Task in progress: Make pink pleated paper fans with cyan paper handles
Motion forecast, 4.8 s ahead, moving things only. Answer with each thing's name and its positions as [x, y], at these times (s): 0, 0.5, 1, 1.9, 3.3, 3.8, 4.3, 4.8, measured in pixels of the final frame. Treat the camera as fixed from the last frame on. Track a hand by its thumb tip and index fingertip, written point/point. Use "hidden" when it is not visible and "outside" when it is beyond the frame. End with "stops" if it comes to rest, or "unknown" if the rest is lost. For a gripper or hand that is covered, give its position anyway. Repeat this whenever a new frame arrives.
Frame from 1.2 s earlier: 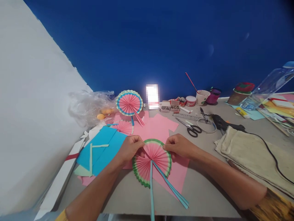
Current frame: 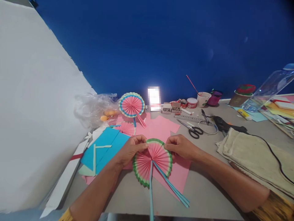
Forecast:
pink pleated fan with green rim and cyan handles: [152, 161] [151, 163] [153, 168] [92, 131] [95, 135] stops
pink paper sheet: [175, 170] [175, 170] [175, 170] [175, 170] [158, 158] [163, 156] [165, 158] [166, 158]
left hand: [150, 146]/[146, 145] [151, 147]/[149, 146] [158, 158]/[150, 166] [96, 128]/[96, 127] [144, 139]/[135, 142] [161, 161]/[162, 141] [160, 157]/[160, 141] [160, 157]/[159, 142]
right hand: [165, 148]/[170, 152] [163, 149]/[168, 154] [161, 151]/[165, 155] [170, 151]/[172, 145] [164, 148]/[164, 148] [165, 146]/[165, 149] [182, 127]/[181, 132] [182, 143]/[182, 136]

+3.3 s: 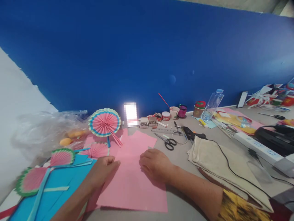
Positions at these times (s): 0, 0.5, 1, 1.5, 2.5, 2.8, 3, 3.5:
pink paper sheet: [134, 183] [141, 179] [144, 181] [144, 180] [141, 177] [142, 176] [143, 177] [143, 182]
left hand: [120, 162]/[108, 168] [139, 185]/[139, 160] [139, 180]/[139, 161] [139, 180]/[138, 162] [133, 177]/[133, 157] [125, 165]/[128, 153] [123, 163]/[125, 165] [126, 165]/[128, 170]
right hand: [142, 168]/[143, 168] [143, 166]/[144, 169] [159, 141]/[159, 147] [160, 159]/[160, 151] [154, 151]/[154, 154] [153, 148]/[153, 151] [154, 147]/[155, 151] [149, 157]/[150, 163]

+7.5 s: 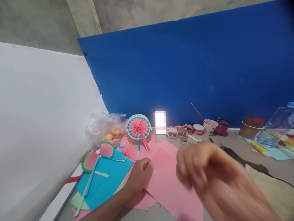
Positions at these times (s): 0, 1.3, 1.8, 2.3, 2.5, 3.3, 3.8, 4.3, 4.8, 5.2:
pink paper sheet: [172, 181] [167, 179] [166, 178] [166, 178] [166, 178] [166, 178] [166, 178] [169, 184] [169, 186] [168, 181]
pink pleated fan with blue and pale rim: [138, 127] [138, 127] [124, 122] [117, 117] [105, 114] [147, 127] [136, 124] [136, 127] stops
left hand: [152, 166]/[147, 172] [142, 142]/[141, 147] [134, 135]/[132, 143] [131, 131]/[131, 140] [126, 128]/[128, 137] [139, 139]/[139, 144] [137, 137]/[137, 142] [141, 137]/[140, 145] [155, 157]/[151, 162] [153, 155]/[145, 160]

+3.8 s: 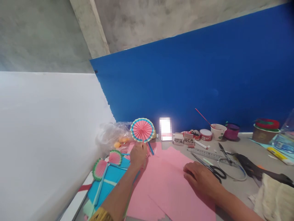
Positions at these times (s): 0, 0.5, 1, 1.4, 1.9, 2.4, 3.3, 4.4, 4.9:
pink paper sheet: [175, 187] [178, 193] [178, 196] [177, 190] [177, 202] [186, 210] [183, 206] stops
small cyan paper rectangle: [115, 183] [115, 183] [115, 183] [115, 183] [115, 183] [115, 183] [115, 183] [114, 195] [114, 195]
left hand: [143, 144]/[144, 149] [148, 144]/[147, 152] [162, 164]/[159, 169] [160, 162]/[152, 168] [154, 174]/[153, 176] [186, 216]/[179, 184] unknown
right hand: [187, 173]/[187, 178] [187, 172]/[187, 177] [188, 173]/[186, 174] [191, 170]/[191, 173] [195, 177]/[195, 179] [185, 191]/[181, 187] [186, 190]/[184, 191] stops

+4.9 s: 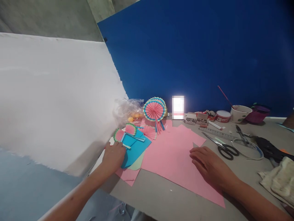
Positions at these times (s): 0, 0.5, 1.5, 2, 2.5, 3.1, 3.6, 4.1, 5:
small cyan paper rectangle: [133, 150] [133, 139] [183, 154] [181, 154] [186, 149] [188, 150] [190, 153] stops
left hand: [119, 152]/[121, 154] [127, 145]/[127, 150] [172, 165]/[170, 165] [160, 158]/[160, 162] [173, 153]/[171, 157] [172, 152]/[171, 155] [173, 153]/[169, 156] [171, 154]/[169, 157] [168, 155]/[164, 154]
right hand: [194, 159]/[191, 160] [194, 159]/[190, 160] [201, 161]/[192, 162] [199, 160]/[191, 160] [200, 162]/[199, 161] [204, 162]/[208, 168] [207, 166]/[213, 171] [208, 168]/[214, 172] [208, 168]/[216, 171]

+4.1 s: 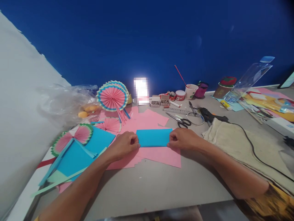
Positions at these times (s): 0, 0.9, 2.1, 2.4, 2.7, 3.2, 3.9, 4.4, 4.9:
left hand: [137, 144]/[135, 148] [135, 146]/[129, 147] [158, 173]/[153, 148] [150, 172]/[147, 148] [163, 174]/[156, 147] [174, 174]/[165, 146] [177, 173]/[169, 146] stops
right hand: [170, 144]/[175, 146] [171, 145]/[176, 145] [170, 145]/[177, 145] [171, 145]/[177, 146] [174, 144]/[178, 145] [180, 145]/[181, 147] [182, 133]/[182, 135] [174, 168]/[171, 149] [169, 181]/[166, 147]

